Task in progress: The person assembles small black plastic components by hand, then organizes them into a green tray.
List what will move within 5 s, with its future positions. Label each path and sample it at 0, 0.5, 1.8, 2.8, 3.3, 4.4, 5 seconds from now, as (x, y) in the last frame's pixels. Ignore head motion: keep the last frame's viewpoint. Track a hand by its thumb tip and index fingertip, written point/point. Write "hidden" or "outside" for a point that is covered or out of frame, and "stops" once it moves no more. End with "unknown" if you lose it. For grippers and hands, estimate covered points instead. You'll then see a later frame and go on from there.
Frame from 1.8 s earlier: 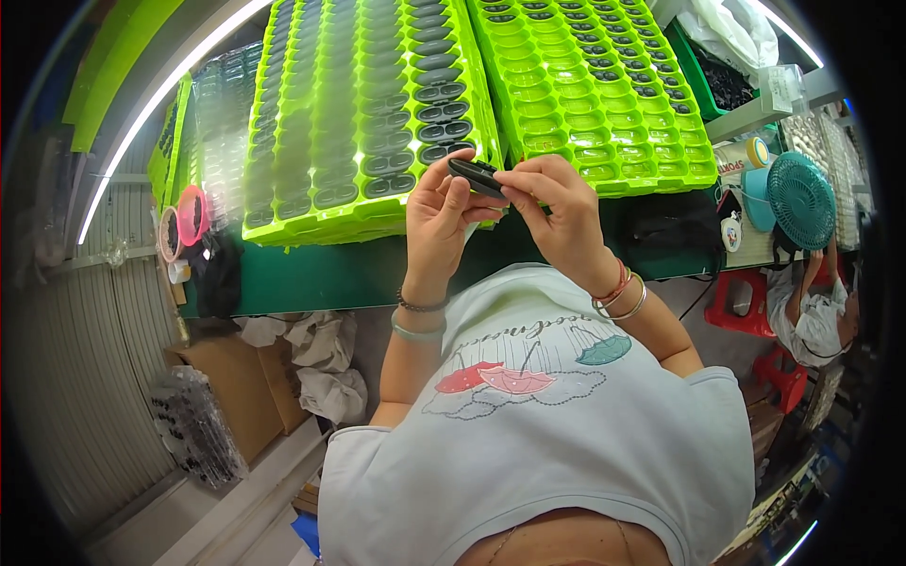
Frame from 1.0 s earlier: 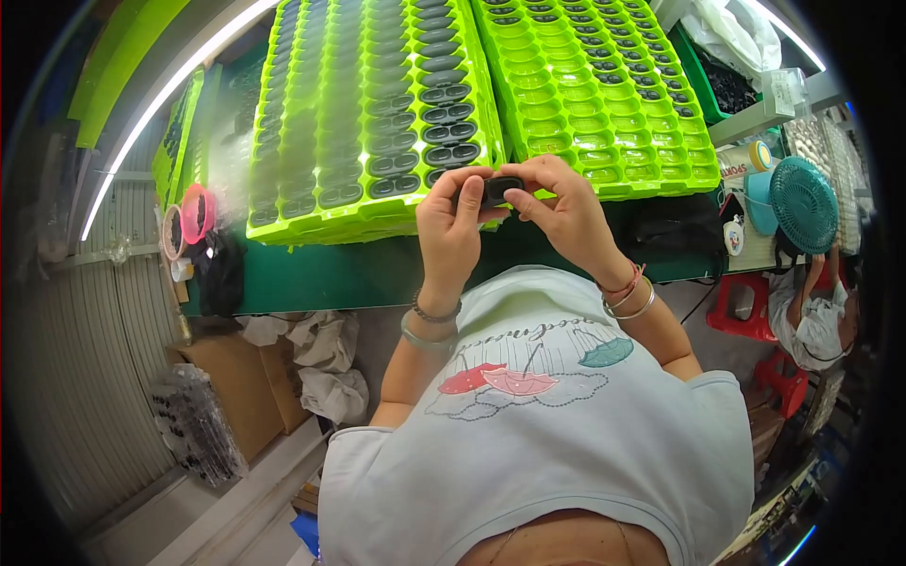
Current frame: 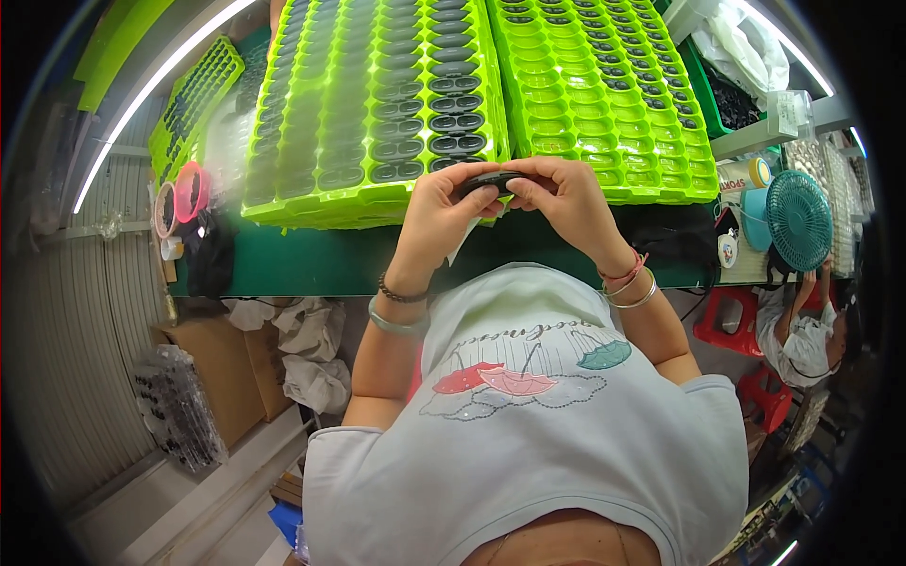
black oval case shell: (488, 184) (486, 178) (505, 184) (497, 174) (508, 161) (466, 173) (294, 82)
black earbud case insert: (488, 181) (486, 175) (505, 183) (498, 173) (508, 159) (467, 170) hidden
left hand: (496, 189)/(500, 172) (494, 181)/(472, 146) (503, 191)/(502, 181) (503, 181)/(489, 156) (514, 171)/(510, 152) (442, 172)/(450, 156) (300, 90)/(296, 86)
right hand: (516, 180)/(507, 171) (509, 188)/(491, 179) (521, 186)/(513, 183) (511, 192)/(499, 183) (514, 185)/(507, 185) (489, 185)/(478, 167) (569, 185)/(560, 174)

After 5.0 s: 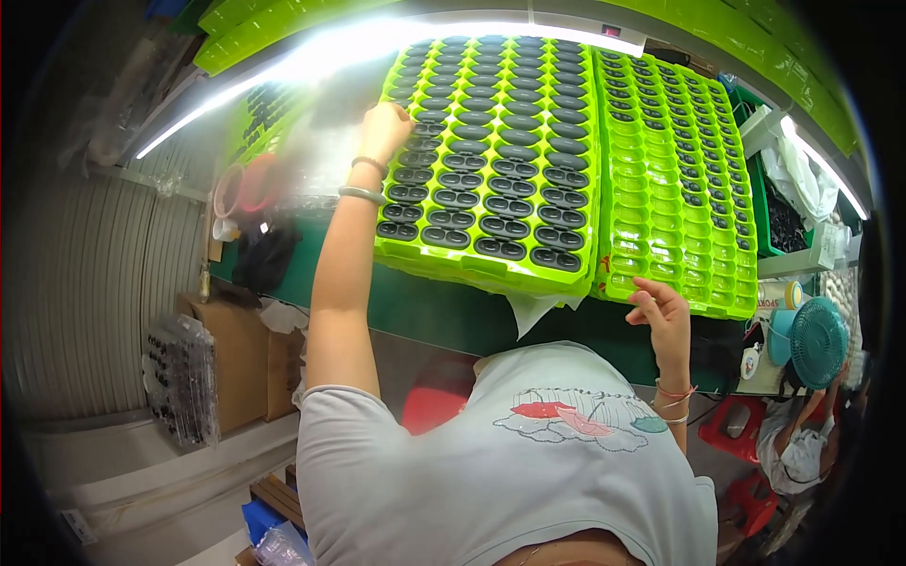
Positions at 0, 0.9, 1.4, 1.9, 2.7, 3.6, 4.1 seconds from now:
black oval case shell: (469, 147) (468, 139) (537, 164) (569, 232) (640, 272) (635, 276) (632, 285)
black earbud case insert: hidden hidden (719, 220) (713, 214) (668, 270) (625, 267) (617, 277)
left hand: (411, 127)/(407, 120) (452, 149)/(457, 134) (493, 157)/(519, 148) (519, 226)/(544, 211) (612, 269)/(619, 252) (614, 280)/(621, 260) (605, 274)/(613, 261)
right hand: (640, 294)/(634, 281) (718, 227)/(718, 214) (721, 227)/(718, 219) (717, 221)/(716, 206) (676, 272)/(661, 261) (631, 303)/(637, 287) (633, 297)/(639, 277)

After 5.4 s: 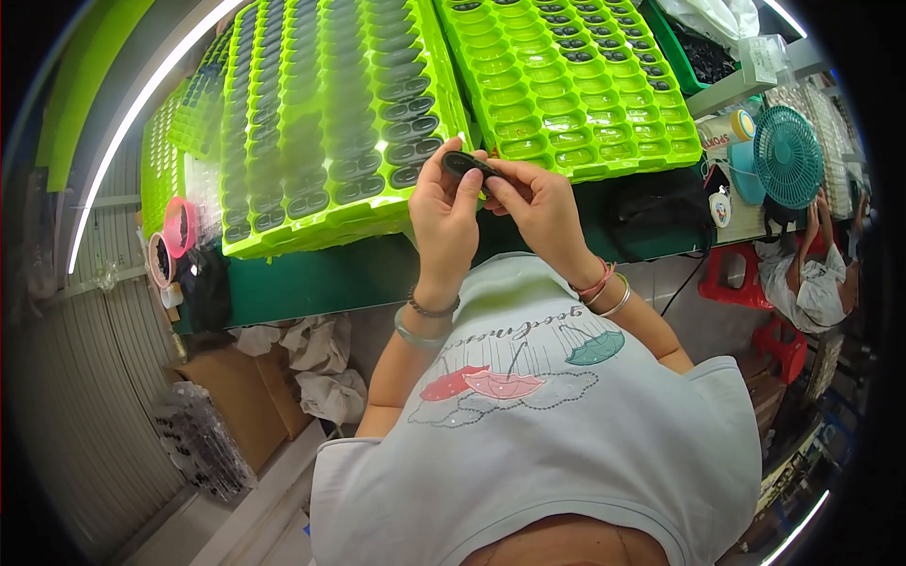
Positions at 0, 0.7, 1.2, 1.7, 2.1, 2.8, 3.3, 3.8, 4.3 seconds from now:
black oval case shell: (470, 168) (492, 183) (506, 155) (499, 155) (489, 160) (489, 183) (487, 170) (475, 169) (291, 109)
black earbud case insert: (470, 166) (492, 180) (506, 154) (499, 154) (489, 159) (488, 180) (487, 169) (474, 167) hidden
left hand: (476, 168)/(459, 139) (474, 193)/(479, 169) (492, 178)/(496, 162) (486, 175)/(490, 164) (441, 156)/(474, 158) (475, 189)/(481, 182) (451, 163)/(475, 160) (448, 173)/(443, 165) (293, 113)/(286, 110)
right hand: (493, 179)/(481, 169) (521, 178)/(507, 159) (503, 167)/(508, 125) (497, 163)/(499, 136) (509, 153)/(503, 147) (496, 188)/(486, 176) (510, 154)/(490, 167) (493, 164)/(477, 153) (532, 159)/(523, 145)

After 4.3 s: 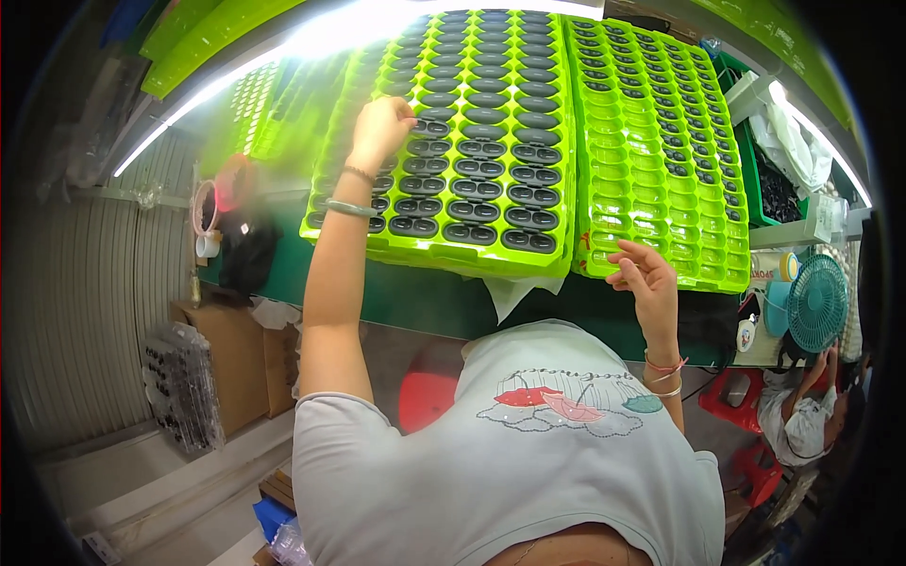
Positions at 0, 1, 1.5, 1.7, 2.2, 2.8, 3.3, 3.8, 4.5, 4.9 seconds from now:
black oval case shell: (483, 132) (490, 159) (556, 207) (586, 225) (594, 240) (600, 247) (592, 245) (587, 261) (577, 265) (590, 259)
black earbud case insert: hidden (674, 167) (657, 170) (635, 214) (602, 237) (601, 244) (594, 243) (588, 259) (578, 263) (591, 257)
left hand: (414, 123)/(406, 117) (466, 155)/(484, 144) (546, 212)/(559, 194) (577, 227)/(589, 211) (591, 251)/(597, 228) (598, 258)/(602, 234) (591, 254)/(600, 231) (589, 264)/(592, 246) (585, 269)/(586, 260) (579, 262)/(588, 246)
right hand: (624, 260)/(619, 244) (679, 180)/(676, 165) (665, 186)/(665, 174) (653, 227)/(648, 213) (619, 268)/(621, 252) (619, 278)/(621, 259) (614, 280)/(610, 259) (611, 271)/(608, 258) (601, 273)/(595, 263) (618, 256)/(606, 241)

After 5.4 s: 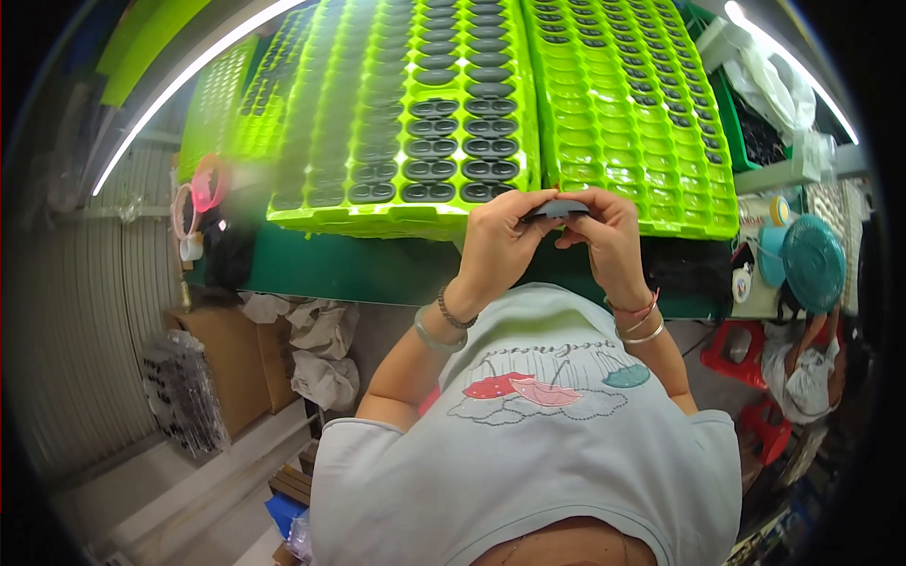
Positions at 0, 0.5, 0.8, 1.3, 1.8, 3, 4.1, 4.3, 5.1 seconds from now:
black oval case shell: (556, 211) (422, 83) (441, 96) stops
black earbud case insert: (556, 208) (422, 82) (441, 95) stops
black oval case shell: (490, 91) (490, 91) (490, 91) (490, 91) (512, 88) (571, 161) (563, 198) (569, 200) (560, 202)
black earbud case insert: hidden hidden hidden (662, 105) (656, 101) (636, 148) (597, 188) (589, 190) (570, 198)
left hand: (547, 220)/(547, 190) (409, 84)/(406, 80) (439, 80)/(430, 68) (474, 95)/(479, 78) (492, 92)/(516, 82) (568, 171)/(571, 136) (565, 214)/(563, 174) (572, 215)/(568, 176) (561, 194)/(565, 178)
right hand: (565, 212)/(552, 200) (581, 214)/(568, 202) (647, 214)/(637, 205) (655, 110)/(651, 96) (650, 109)/(648, 107) (654, 155)/(637, 146) (620, 217)/(607, 200) (610, 217)/(607, 199) (594, 232)/(591, 212)

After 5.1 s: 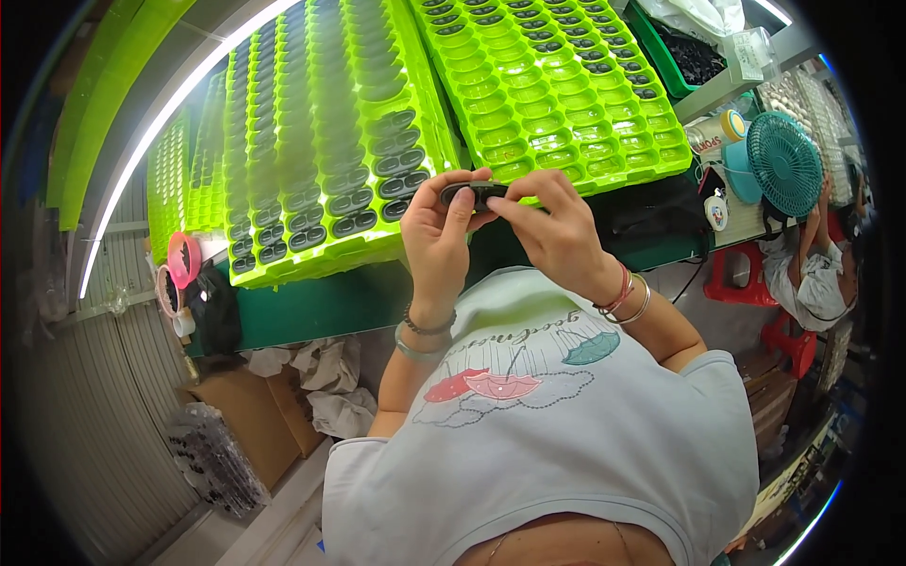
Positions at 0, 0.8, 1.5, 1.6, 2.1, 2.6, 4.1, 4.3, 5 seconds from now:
black oval case shell: (474, 197) (484, 211) (487, 193) (491, 180) (485, 175) (478, 169) (388, 106) stops
black earbud case insert: (476, 192) (484, 208) (487, 192) (491, 179) (484, 174) (476, 166) (388, 105) stops
black oval case shell: (382, 91) (382, 91) (382, 91) (382, 91) (382, 91) (382, 91) (381, 81) (371, 96) (450, 184)
black earbud case insert: hidden hidden hidden hidden hidden hidden (561, 43) (535, 52) (517, 159)
left hand: (467, 190)/(469, 173) (488, 216)/(492, 208) (475, 196)/(478, 186) (475, 189)/(475, 175) (472, 184)/(473, 180) (455, 177)/(456, 166) (369, 100)/(366, 87) (365, 101)/(370, 87) (430, 185)/(455, 158)
right hand: (514, 217)/(500, 199) (507, 207)/(503, 200) (502, 180)/(497, 174) (501, 165)/(495, 155) (496, 152)/(491, 148) (488, 165)/(475, 166) (555, 50)/(553, 47) (548, 51)/(541, 60) (531, 134)/(506, 151)

